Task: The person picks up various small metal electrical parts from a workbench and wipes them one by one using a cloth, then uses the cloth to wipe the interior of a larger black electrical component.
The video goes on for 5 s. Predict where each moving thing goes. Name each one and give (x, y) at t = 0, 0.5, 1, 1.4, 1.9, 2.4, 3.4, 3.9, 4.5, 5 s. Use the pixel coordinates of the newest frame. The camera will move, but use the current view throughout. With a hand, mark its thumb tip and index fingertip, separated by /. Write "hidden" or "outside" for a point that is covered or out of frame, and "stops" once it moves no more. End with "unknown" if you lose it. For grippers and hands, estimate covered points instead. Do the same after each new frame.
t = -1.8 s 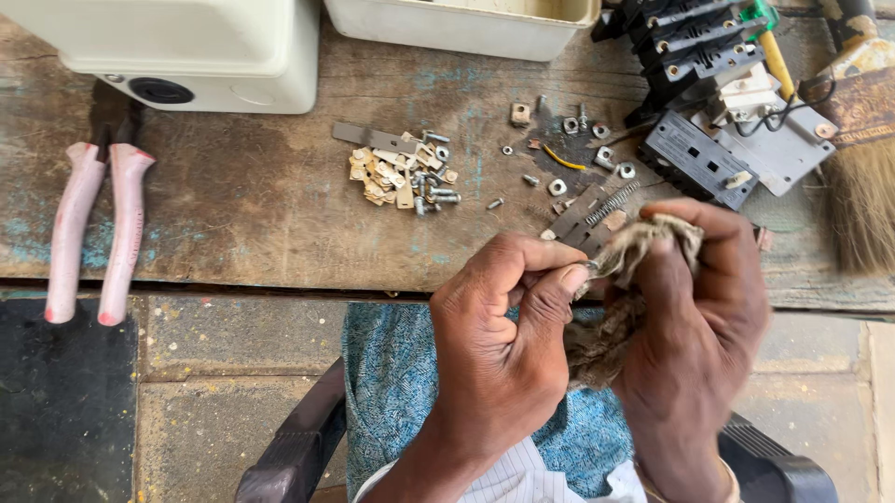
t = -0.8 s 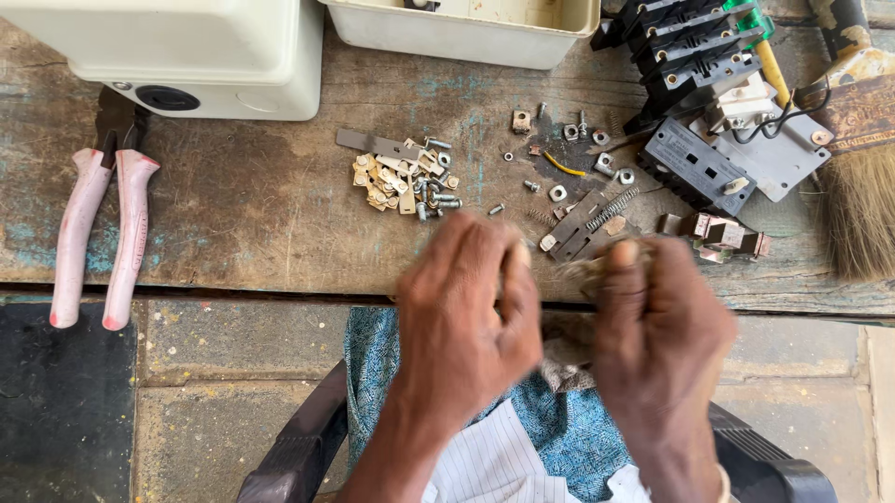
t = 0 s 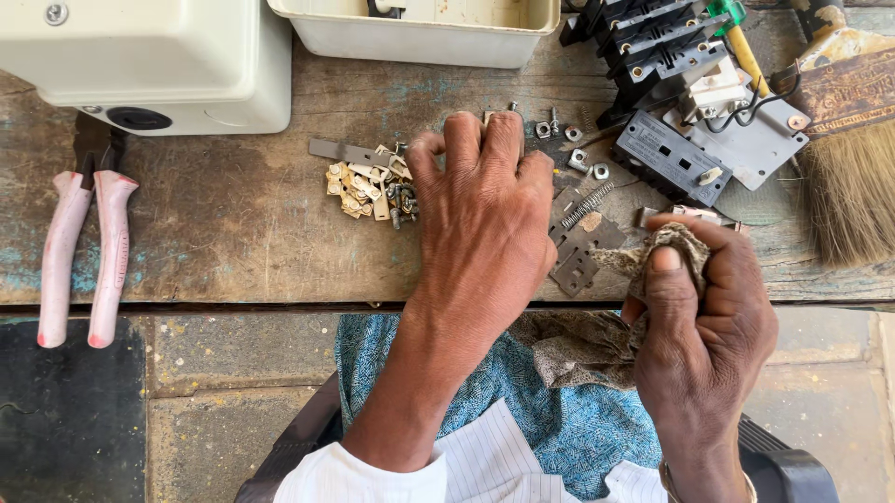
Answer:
dirty brown cloth rag: (608, 324) (592, 296) (610, 272) (612, 277) (599, 272) (608, 274) (565, 296) (569, 306) (575, 301) (564, 307)
small steel nut: hidden hidden hidden hidden hidden (565, 248) hidden hidden (564, 269) hidden
left hand: (517, 208)/(525, 187) (578, 236)/(586, 228) (586, 248)/(586, 238) (581, 252)/(578, 252) (568, 250)/(573, 221) (562, 252)/(564, 256) (560, 259)/(560, 249) (546, 256)/(552, 253) (551, 270)/(544, 278) (541, 256)/(534, 271)
right hand: (667, 245)/(657, 231) (586, 250)/(604, 230) (607, 246)/(623, 253) (612, 247)/(624, 236) (586, 237)/(595, 229) (627, 244)/(621, 238) (572, 269)/(571, 230) (592, 265)/(587, 243) (586, 222)/(571, 246) (588, 261)/(583, 254)

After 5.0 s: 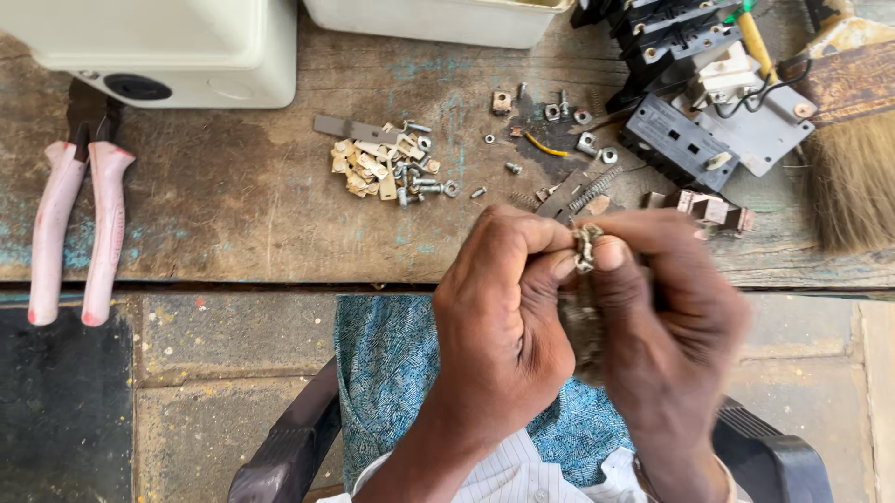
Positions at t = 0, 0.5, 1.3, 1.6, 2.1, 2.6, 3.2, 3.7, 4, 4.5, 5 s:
dirty brown cloth rag: (583, 293) (580, 308) (555, 292) (541, 331) (600, 307) (639, 299) (638, 259) (616, 259) (607, 265) (598, 290) (667, 202)
left hand: (563, 241)/(557, 255) (575, 248)/(570, 248) (523, 248)/(515, 239) (523, 255)/(511, 255) (447, 179)/(450, 160) (551, 129)/(557, 107) (631, 173)/(627, 183) (603, 216)/(605, 208) (593, 232)/(595, 216) (564, 212)/(564, 210) (631, 276)/(624, 268)
right hand: (610, 247)/(603, 241) (602, 252)/(591, 256) (524, 283)/(545, 257) (528, 303)/(531, 269) (600, 269)/(612, 244) (656, 259)/(674, 232) (646, 208)/(656, 192) (643, 213)/(642, 204) (635, 200)/(634, 202) (566, 270)/(581, 255) (704, 174)/(696, 188)

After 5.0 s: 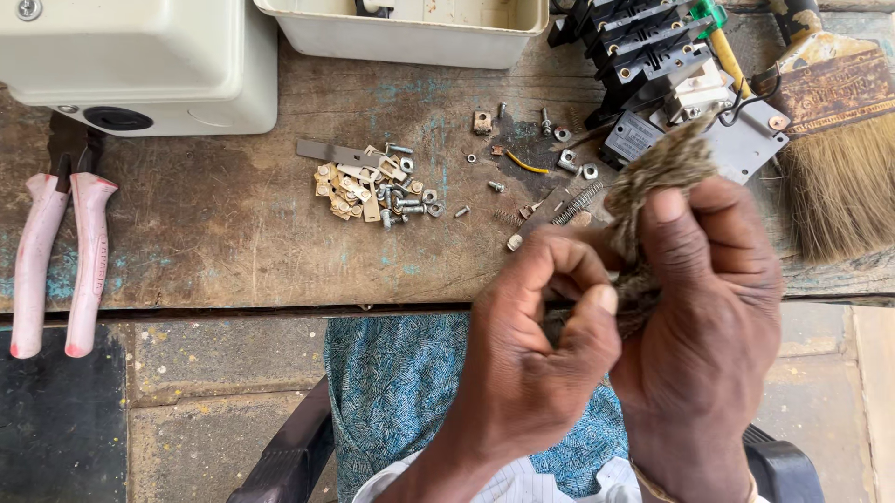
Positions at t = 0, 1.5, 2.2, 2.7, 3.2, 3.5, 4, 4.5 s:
dirty brown cloth rag: (640, 224) (587, 227) (563, 220) (574, 240) (577, 275) (573, 254) (558, 261) (555, 272)
left hand: (607, 298)/(599, 290) (604, 293)/(589, 294) (582, 282)/(567, 285) (569, 277)/(565, 270) (571, 271)/(571, 271) (561, 272)/(568, 275) (539, 262)/(540, 276) (542, 270)/(528, 270)
right hand: (674, 197)/(667, 210) (646, 280)/(634, 269) (575, 289)/(588, 255) (592, 307)/(605, 256) (610, 278)/(609, 267) (584, 289)/(591, 271) (567, 287)/(572, 276) (544, 302)/(558, 278)

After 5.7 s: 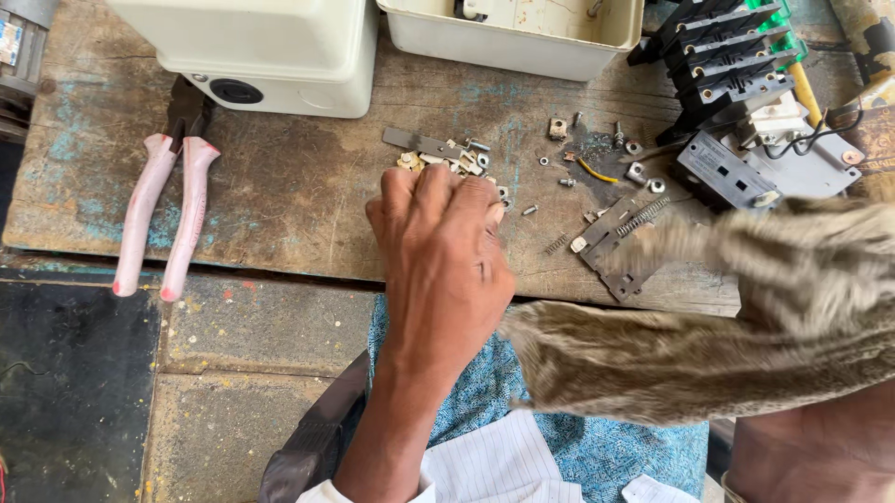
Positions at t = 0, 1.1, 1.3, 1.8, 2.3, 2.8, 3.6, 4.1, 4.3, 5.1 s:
dirty brown cloth rag: (713, 321) (710, 329) (704, 328) (732, 212) (742, 221) (720, 239) (649, 335) (675, 295) (654, 267) (755, 322)
square steel nut: (636, 170) hidden hidden hidden hidden hidden hidden (662, 258) hidden hidden
left hand: (490, 220)/(492, 199) (607, 166)/(649, 145) (604, 172)/(638, 144) (713, 232)/(750, 178) (707, 252)/(719, 176) (686, 232)/(696, 204) (654, 276)/(688, 261) (655, 262)/(646, 266) (640, 261)/(639, 263) (508, 212)/(515, 190)
right hand: (884, 252)/(793, 252) (808, 297)/(783, 284) (794, 300)/(772, 293) (729, 258)/(739, 239) (755, 226)/(746, 237) (712, 259)/(708, 266) (671, 285)/(659, 258) (732, 246)/(703, 239) (672, 255)/(664, 255) outside/(821, 264)

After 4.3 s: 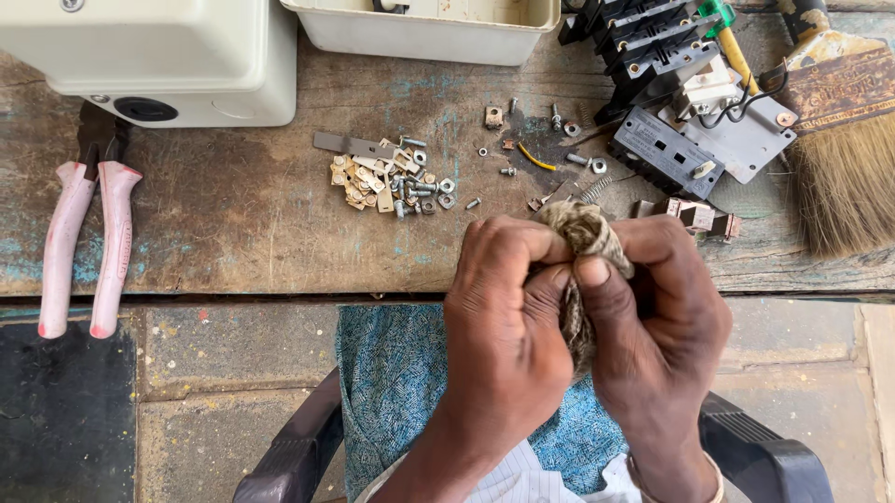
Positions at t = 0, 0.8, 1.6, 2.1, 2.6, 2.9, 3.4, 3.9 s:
dirty brown cloth rag: (583, 265) (691, 313) (693, 307) (654, 254) (635, 243) (643, 239) (643, 239) (641, 264)
left hand: (568, 261)/(565, 264) (441, 216)/(444, 192) (575, 176)/(592, 156) (654, 228)/(652, 187) (616, 240)/(593, 186) (625, 254)/(611, 217) (619, 245)/(621, 233) (628, 267)/(628, 271)
right hand: (598, 253)/(595, 251) (855, 246)/(750, 250) (837, 247)/(771, 262) (668, 240)/(675, 234) (653, 207)/(645, 219) (673, 209)/(652, 210) (645, 250)/(661, 235) (645, 245)/(665, 223)

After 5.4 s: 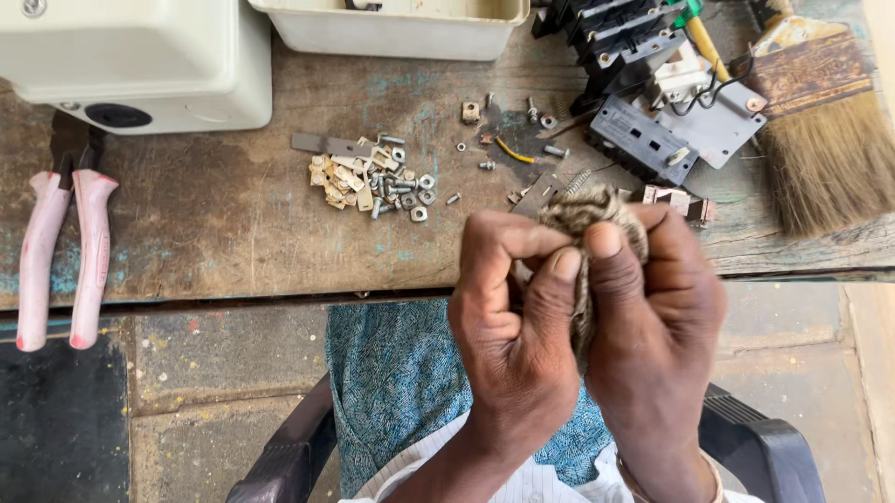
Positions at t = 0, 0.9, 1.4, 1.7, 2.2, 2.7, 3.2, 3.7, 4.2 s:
dirty brown cloth rag: (590, 245) (612, 369) (623, 349) (631, 339) (668, 304) (676, 366) (654, 373) (611, 333) (638, 332)
left hand: (571, 250)/(568, 263) (418, 248)/(417, 226) (519, 163)/(541, 155) (552, 152)/(561, 141) (655, 293)/(663, 276) (663, 340)/(666, 365) (632, 329)/(633, 364) (595, 298)/(594, 304) (618, 325)/(593, 310)
right hand: (602, 233)/(590, 233) (727, 282)/(667, 296) (743, 279)/(680, 286) (750, 277)/(691, 278) (670, 298)/(692, 293) (669, 344)/(701, 344) (675, 348)/(709, 341) (614, 331)/(629, 312) (678, 319)/(678, 289)

